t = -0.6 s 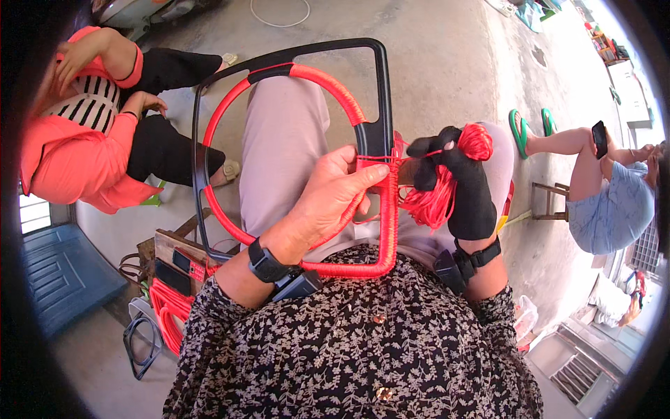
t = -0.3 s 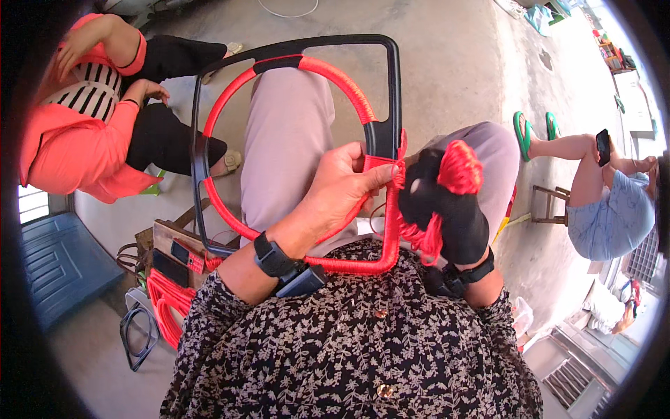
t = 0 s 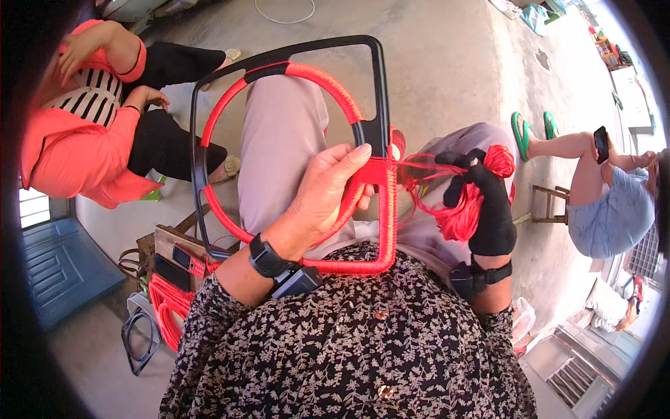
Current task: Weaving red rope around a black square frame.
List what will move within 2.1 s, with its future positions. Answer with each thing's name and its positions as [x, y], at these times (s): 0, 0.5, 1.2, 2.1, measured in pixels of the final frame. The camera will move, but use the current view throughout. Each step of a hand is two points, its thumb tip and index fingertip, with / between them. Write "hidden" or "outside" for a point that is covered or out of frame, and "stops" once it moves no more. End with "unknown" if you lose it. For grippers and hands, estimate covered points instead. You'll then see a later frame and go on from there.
bundle of red rope: [473, 197] [487, 230] [440, 189] [459, 173]
left hand: [366, 148]/[372, 157] [333, 132]/[337, 138] [375, 166]/[378, 151] [360, 141]/[359, 143]
right hand: [474, 166]/[466, 170] [476, 224]/[473, 216] [418, 188]/[422, 155] [456, 147]/[458, 141]

